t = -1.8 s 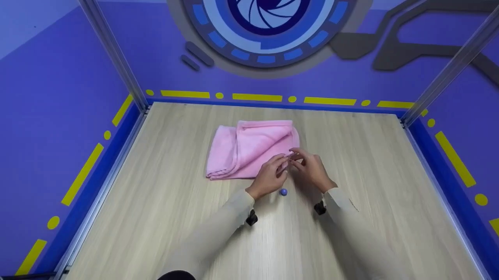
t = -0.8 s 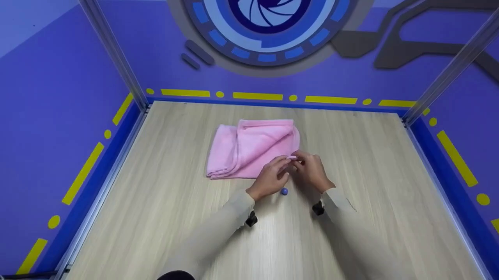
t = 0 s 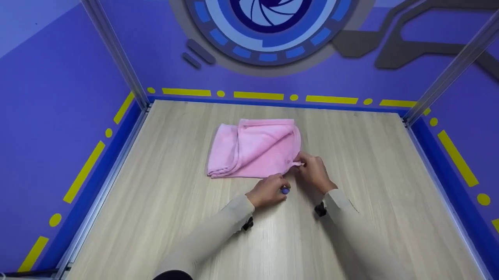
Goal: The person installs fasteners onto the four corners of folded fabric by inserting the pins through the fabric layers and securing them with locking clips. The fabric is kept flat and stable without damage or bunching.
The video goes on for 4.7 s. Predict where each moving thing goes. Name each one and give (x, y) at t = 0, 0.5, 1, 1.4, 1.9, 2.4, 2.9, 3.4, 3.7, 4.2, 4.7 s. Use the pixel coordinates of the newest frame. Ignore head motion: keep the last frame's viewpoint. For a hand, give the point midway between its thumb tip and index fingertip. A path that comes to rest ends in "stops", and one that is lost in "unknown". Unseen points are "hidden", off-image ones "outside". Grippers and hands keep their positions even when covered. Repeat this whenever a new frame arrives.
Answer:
small blue round fastener: (285, 191) (283, 189) (284, 170) (282, 163) (283, 162) (284, 162) stops
left hand: (289, 196) (288, 192) (288, 173) (285, 167) (286, 165) stops

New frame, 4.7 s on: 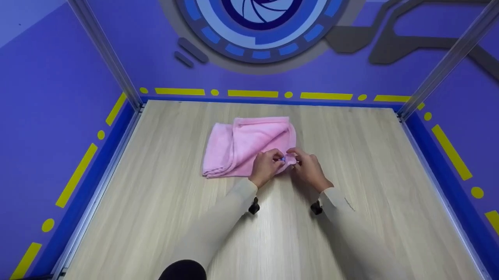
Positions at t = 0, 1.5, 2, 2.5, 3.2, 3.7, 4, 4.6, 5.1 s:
small blue round fastener: (283, 159) (290, 168) stops
left hand: (286, 162) (267, 157) (248, 131) (238, 125) (242, 124) (262, 124) (285, 144) (293, 162) (291, 163)
right hand: (293, 160) (300, 170) (314, 155) (319, 158) (326, 161) (326, 163) (324, 164) stops

